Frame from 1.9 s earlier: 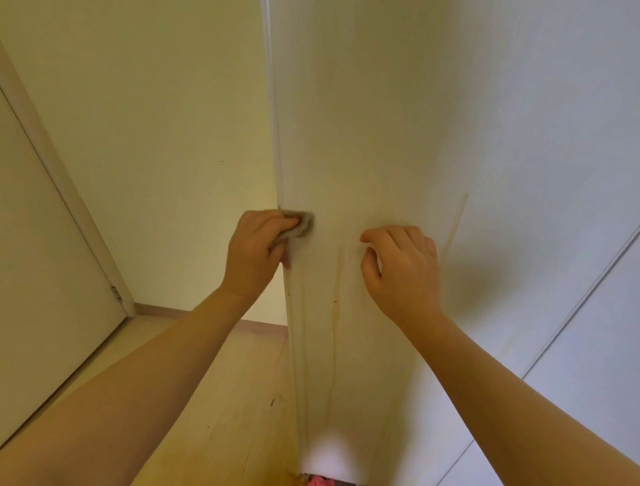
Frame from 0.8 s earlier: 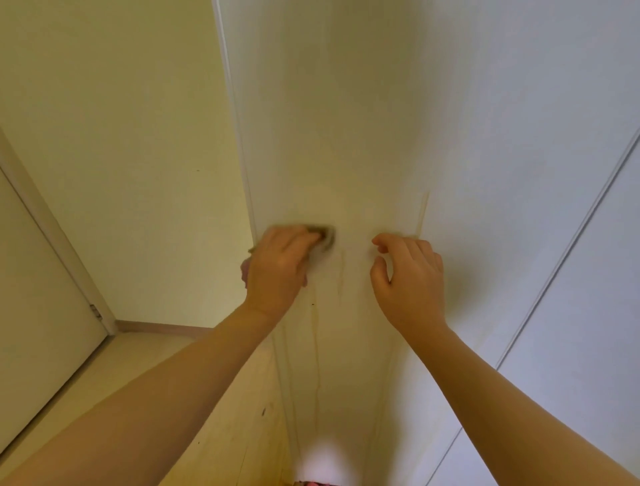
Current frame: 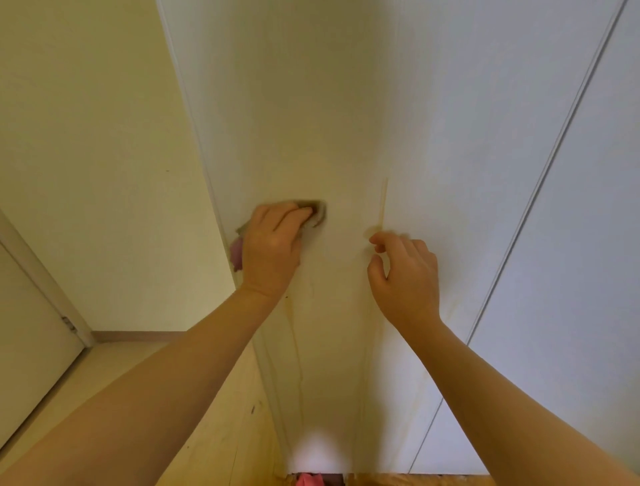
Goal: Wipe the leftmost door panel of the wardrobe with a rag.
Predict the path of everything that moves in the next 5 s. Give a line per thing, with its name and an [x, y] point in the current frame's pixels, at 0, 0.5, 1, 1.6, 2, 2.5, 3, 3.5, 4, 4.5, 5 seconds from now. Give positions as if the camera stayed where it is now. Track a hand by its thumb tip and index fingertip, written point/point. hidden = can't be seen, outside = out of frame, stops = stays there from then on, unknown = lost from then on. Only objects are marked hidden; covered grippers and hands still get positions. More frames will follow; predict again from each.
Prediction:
grey and purple rag: [286, 220] [291, 282] [313, 259] [343, 137] [358, 165] [355, 254] [348, 286] [375, 262] [450, 188] [451, 242] [438, 242]
left hand: [295, 220]/[301, 213] [316, 278]/[325, 275] [339, 253]/[342, 253] [362, 137]/[368, 125] [384, 162]/[387, 157] [384, 245]/[389, 244] [375, 294]/[382, 295] [399, 264]/[406, 261] [481, 188]/[488, 178] [474, 239]/[490, 227] [460, 245]/[476, 235]
right hand: [379, 258]/[373, 242] [377, 262]/[371, 247] [418, 242]/[409, 225] [451, 217]/[439, 196] [464, 231]/[455, 211] [467, 247]/[461, 225] [476, 266]/[471, 246] [494, 276]/[490, 258] [531, 280]/[526, 263] [522, 270]/[515, 254] [489, 245]/[507, 208]

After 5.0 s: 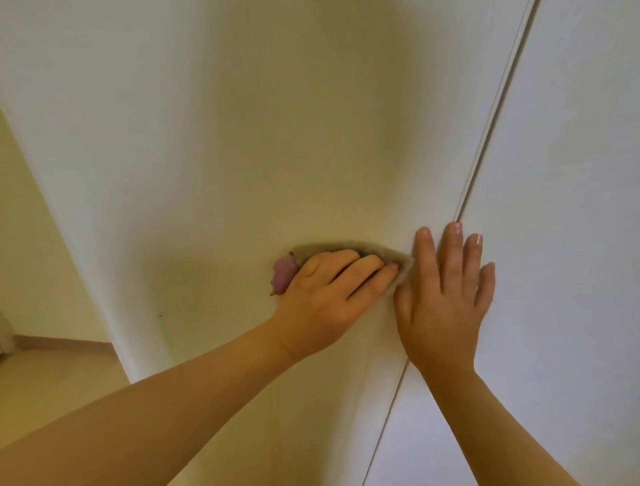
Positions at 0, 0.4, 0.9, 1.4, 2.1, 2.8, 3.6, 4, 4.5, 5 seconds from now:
grey and purple rag: [342, 262] [334, 268] [326, 304] [344, 361] [344, 374] [252, 330] [268, 360] [189, 361] [123, 341] [98, 291]
left hand: [369, 268]/[390, 256] [351, 282]/[372, 264] [342, 326]/[368, 299] [363, 381]/[381, 366] [353, 388]/[376, 380] [274, 338]/[293, 328] [289, 368]/[305, 367] [210, 360]/[229, 354] [131, 343]/[149, 319] [97, 302]/[107, 271]
right hand: [408, 271]/[430, 225] [404, 311]/[420, 269] [408, 344]/[414, 300] [407, 336]/[415, 299] [420, 347]/[415, 310] [336, 309]/[319, 276] [332, 313]/[319, 278] [330, 318]/[321, 278] [249, 298]/[234, 266] [243, 303]/[232, 267]

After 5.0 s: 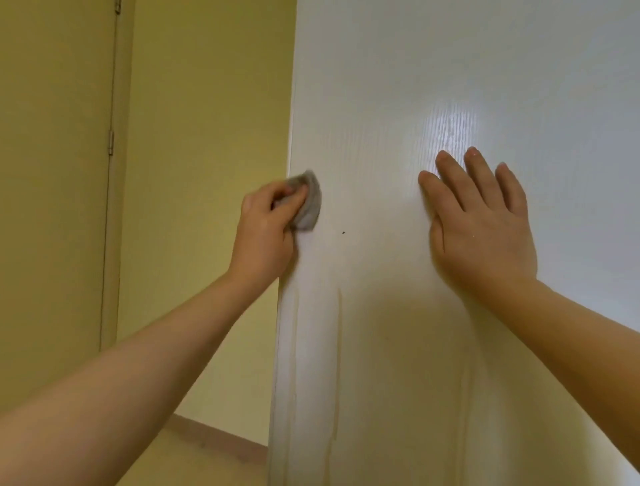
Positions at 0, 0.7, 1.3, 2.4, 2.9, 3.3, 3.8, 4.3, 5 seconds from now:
grey and purple rag: [295, 202] [290, 313] [297, 243] [290, 354] [308, 286] [296, 256] [321, 327] [396, 411] [420, 316]
left hand: [297, 203]/[303, 192] [276, 318]/[298, 293] [292, 250]/[303, 227] [284, 362]/[295, 327] [310, 300]/[327, 264] [295, 270]/[316, 238] [330, 345]/[352, 310] [410, 423]/[445, 413] [436, 325]/[456, 302]
right hand: [445, 206]/[434, 169] [445, 208]/[434, 170] [440, 220]/[434, 183] [438, 221]/[432, 182] [439, 221]/[435, 185] [439, 226]/[432, 192] [497, 261]/[469, 238] [586, 339]/[547, 301] outside/[634, 305]

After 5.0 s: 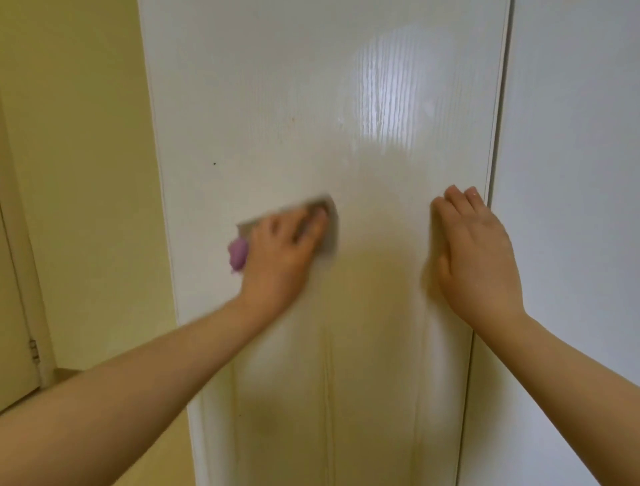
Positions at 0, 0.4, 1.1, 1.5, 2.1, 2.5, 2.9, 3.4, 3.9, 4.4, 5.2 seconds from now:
grey and purple rag: [289, 230] [309, 242] [366, 199] [367, 218] [380, 355] [354, 371] [299, 389] [245, 337] [189, 300] [166, 313] [192, 375]
left hand: [303, 236]/[319, 216] [334, 240]/[340, 220] [387, 210]/[405, 183] [387, 225]/[404, 199] [395, 367]/[420, 357] [367, 383]/[392, 373] [309, 396]/[336, 388] [257, 337]/[278, 326] [202, 307]/[217, 289] [165, 315]/[189, 297] [202, 377]/[214, 358]
right hand: [456, 238]/[442, 200] [473, 247]/[459, 200] [506, 261]/[491, 208] [511, 267]/[489, 215] [497, 321]/[469, 270] [478, 326]/[464, 268] [394, 323]/[373, 280] [332, 315]/[316, 277] [308, 308]/[293, 274] [287, 315]/[282, 273] [280, 342]/[268, 296]

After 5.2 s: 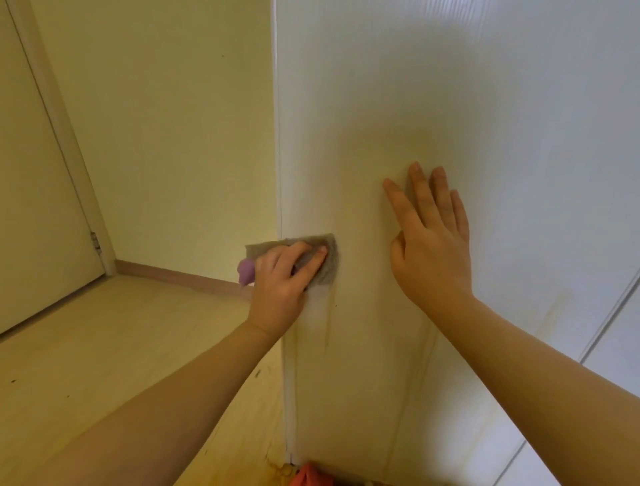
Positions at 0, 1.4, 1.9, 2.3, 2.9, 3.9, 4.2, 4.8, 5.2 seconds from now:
grey and purple rag: [292, 260] [319, 353] [380, 321] [399, 342] [428, 271] [455, 325] [442, 386] [457, 361] [455, 363]
left hand: [301, 263]/[316, 244] [332, 357]/[352, 350] [396, 321]/[417, 309] [418, 356]/[439, 348] [445, 269]/[470, 256] [467, 325]/[492, 312] [459, 377]/[473, 378] [473, 340]/[484, 347] [471, 346]/[482, 352]
right hand: [411, 227]/[396, 173] [423, 280]/[401, 237] [520, 287]/[501, 261] [534, 296]/[513, 278] [553, 287]/[531, 268] [552, 338]/[535, 321] [536, 366]/[520, 350] [535, 375]/[522, 356] [535, 368]/[522, 351]

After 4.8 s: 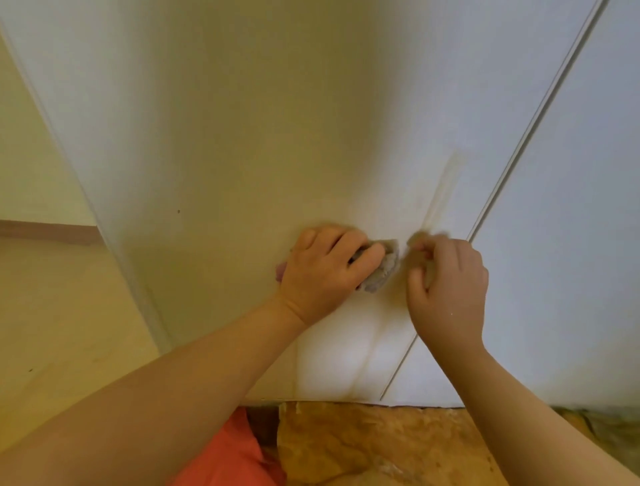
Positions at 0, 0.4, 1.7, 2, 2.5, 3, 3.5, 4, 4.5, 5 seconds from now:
grey and purple rag: [343, 263] [342, 265] [416, 169] [376, 268] [396, 267] [419, 190] [403, 239] [366, 317] [364, 361] [354, 380]
left hand: [361, 236]/[372, 241] [359, 243]/[370, 247] [435, 176]/[448, 164] [397, 272]/[413, 267] [400, 267]/[408, 264] [434, 196]/[439, 177] [401, 256]/[430, 241] [387, 326]/[391, 318] [377, 377]/[388, 368] [365, 387]/[371, 380]
right hand: [424, 263]/[413, 247] [425, 256]/[413, 242] [475, 279]/[473, 247] [444, 304]/[446, 274] [428, 345]/[433, 318] [431, 353]/[435, 328] [427, 353]/[433, 329] [420, 351]/[426, 330] [408, 377]/[412, 359] [423, 386]/[425, 367]

